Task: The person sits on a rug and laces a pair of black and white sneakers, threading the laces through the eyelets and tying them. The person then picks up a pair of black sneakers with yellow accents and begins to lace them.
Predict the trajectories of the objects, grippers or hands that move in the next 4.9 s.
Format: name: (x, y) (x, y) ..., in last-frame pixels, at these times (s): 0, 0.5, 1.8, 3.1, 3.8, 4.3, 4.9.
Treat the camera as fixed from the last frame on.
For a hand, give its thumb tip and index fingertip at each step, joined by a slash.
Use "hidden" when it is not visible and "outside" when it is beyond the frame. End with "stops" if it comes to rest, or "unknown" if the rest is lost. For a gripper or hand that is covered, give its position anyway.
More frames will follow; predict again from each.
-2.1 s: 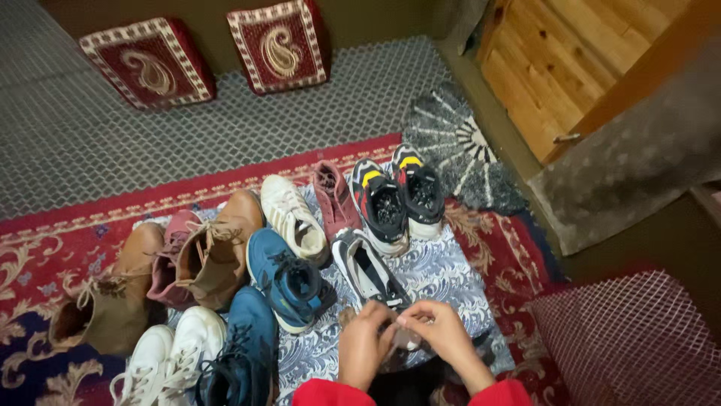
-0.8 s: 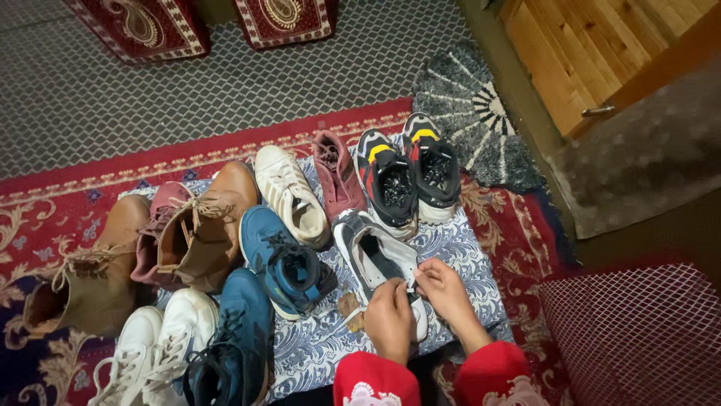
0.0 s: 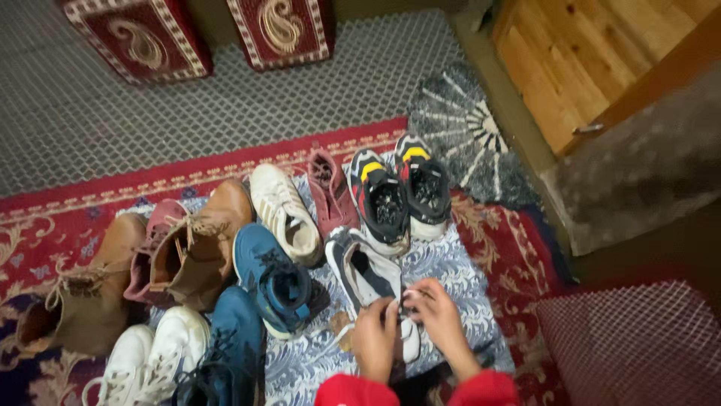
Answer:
black and white canvas sneaker: (375, 288) (375, 289) (356, 286) (364, 304) stops
white shoelace: (404, 302) (392, 302) (367, 308) (355, 315) (374, 313) (406, 305) (390, 318)
left hand: (394, 306)/(389, 299) (376, 317)/(369, 308) (350, 301)/(349, 303) (313, 326)/(317, 327) (336, 346)/(330, 337) (396, 319)/(393, 313) (389, 321)/(387, 320)
right hand: (413, 295)/(414, 289) (506, 274)/(504, 272) (376, 308)/(374, 301) (365, 354)/(359, 337) (402, 317)/(397, 307) (417, 302)/(413, 294) (400, 314)/(398, 308)

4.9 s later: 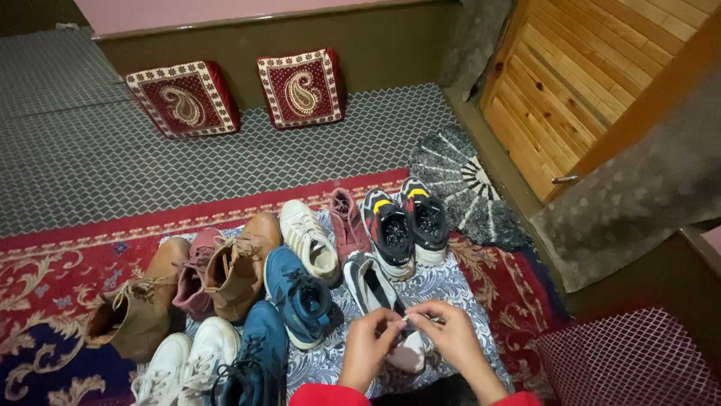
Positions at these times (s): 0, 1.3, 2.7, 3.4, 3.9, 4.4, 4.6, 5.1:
left hand: (404, 321)/(402, 322) (395, 321)/(392, 318) (398, 313)/(397, 312) (401, 311)/(398, 309) (397, 314)/(397, 314) (390, 316)/(384, 314) stops
right hand: (413, 318)/(411, 314) (400, 315)/(408, 306) (409, 305)/(410, 307) (407, 306)/(408, 306) (406, 330)/(404, 320) (401, 323)/(401, 314) (403, 319)/(403, 314) (398, 315)/(404, 313)

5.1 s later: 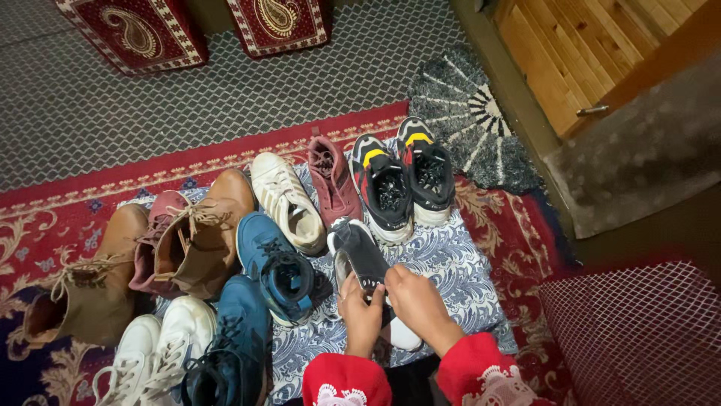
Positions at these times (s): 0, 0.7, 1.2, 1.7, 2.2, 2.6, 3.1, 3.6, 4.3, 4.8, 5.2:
black and white canvas sneaker: (367, 273) (374, 275) (380, 283) (376, 272) (376, 272) (381, 294) (377, 282) (369, 280) (370, 267) (374, 283) (376, 280)
white shoelace: (385, 294) (395, 288) (415, 274) (396, 285) (377, 296) (400, 317) (386, 284) (383, 279) (377, 278) (384, 279) (389, 282)
left hand: (381, 287)/(375, 283) (382, 287)/(377, 296) (389, 295)/(384, 289) (363, 308)/(355, 302) (371, 312)/(367, 313) (371, 284)/(384, 264) (377, 256)/(376, 252) (378, 256)/(379, 251) (368, 283)/(371, 276) (363, 284)/(366, 278) (365, 281)/(362, 267)
right hand: (389, 287)/(395, 285) (402, 287)/(403, 275) (450, 263)/(452, 256) (461, 261)/(473, 250) (378, 325)/(370, 301) (412, 316)/(394, 298) (389, 296)/(387, 291) (385, 282)/(385, 282) (387, 281)/(395, 271) (416, 253)/(415, 251) (438, 258)/(441, 242)

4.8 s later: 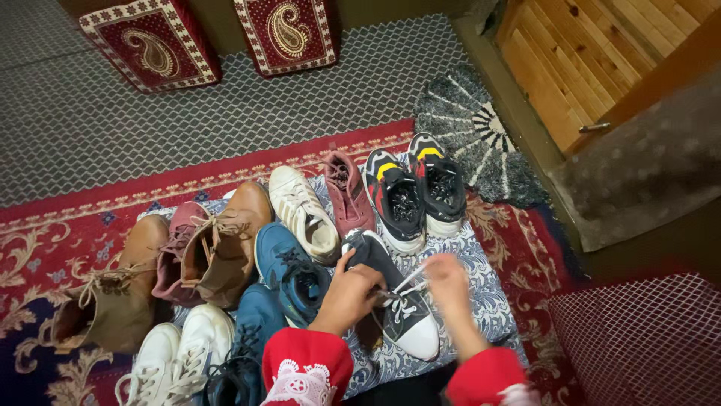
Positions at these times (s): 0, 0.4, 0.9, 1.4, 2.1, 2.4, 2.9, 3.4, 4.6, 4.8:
black and white canvas sneaker: (389, 295) (393, 292) (392, 293) (383, 288) (383, 288) (383, 288) (383, 288) (381, 290) (380, 289) (377, 284)
white shoelace: (401, 291) (406, 294) (411, 295) (404, 314) (396, 326) (402, 324) (405, 314) (388, 314) (380, 313) (375, 311)
left hand: (377, 297)/(381, 291) (382, 293)/(379, 280) (374, 290)/(380, 278) (401, 323)/(395, 315) (397, 323)/(392, 330) (401, 323)/(398, 338) (396, 310)/(394, 318) (375, 311)/(375, 312) stops
right hand: (429, 266)/(427, 264) (450, 271)/(453, 256) (469, 291)/(467, 288) (419, 318)/(414, 306) (407, 337)/(406, 325) (409, 341)/(406, 331) (414, 320)/(414, 315) (399, 305)/(402, 299) (387, 307)/(389, 302) (387, 312)/(386, 303)

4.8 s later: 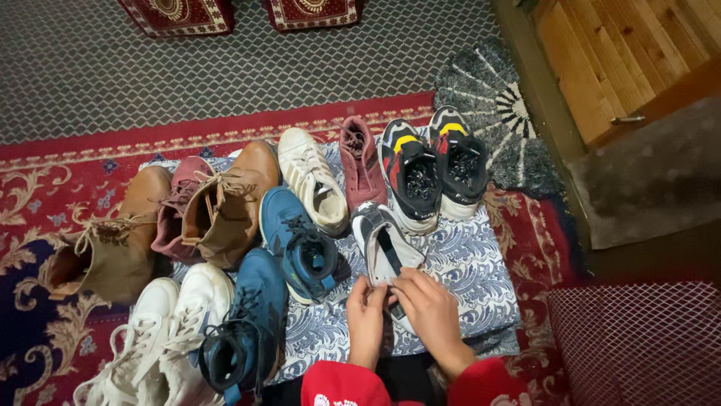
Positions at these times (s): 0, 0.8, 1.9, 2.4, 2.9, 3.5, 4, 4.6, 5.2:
black and white canvas sneaker: (390, 262) (396, 268) (399, 276) (399, 276) (395, 272) (395, 268) (395, 268) (402, 274) (405, 283)
white shoelace: (391, 289) (401, 286) (403, 292) (415, 286) (405, 287) (401, 288) (397, 288) (401, 284) (412, 295)
left hand: (384, 285)/(381, 295) (390, 288)/(388, 288) (377, 305)/(370, 300) (384, 311)/(371, 302) (385, 284)/(382, 280) (388, 291)/(383, 284) (390, 287)/(389, 282) (383, 282)/(383, 277) (363, 302)/(357, 300)
right hand: (398, 291)/(398, 282) (403, 288)/(404, 274) (428, 280)/(431, 275) (457, 282)/(458, 277) (411, 283)/(411, 275) (406, 286)/(402, 276) (404, 281)/(402, 269) (394, 312)/(391, 298) (440, 294)/(439, 284)

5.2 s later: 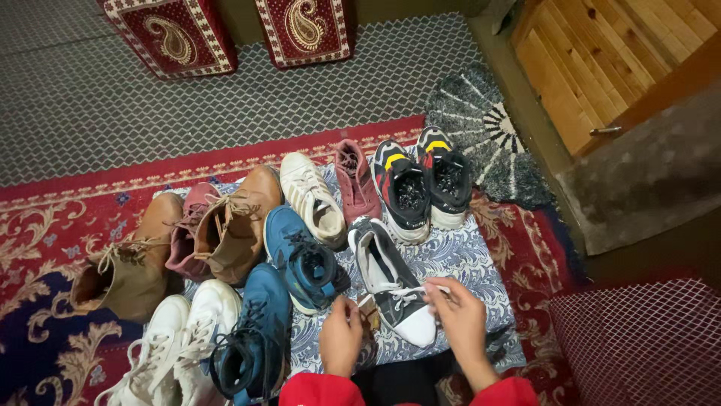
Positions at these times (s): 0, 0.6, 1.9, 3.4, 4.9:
black and white canvas sneaker: (391, 282) (391, 282) (393, 266) (392, 261) (392, 275)
white shoelace: (402, 293) (409, 291) (410, 282) (411, 277) (409, 275)
left hand: (357, 304)/(351, 303) (405, 292)/(405, 288) (401, 275)/(396, 276) (400, 271)/(394, 274) (389, 277)/(382, 272)
right hand: (427, 290)/(426, 281) (418, 290)/(415, 283) (418, 266)/(414, 266) (410, 270)/(410, 267) (431, 264)/(431, 261)

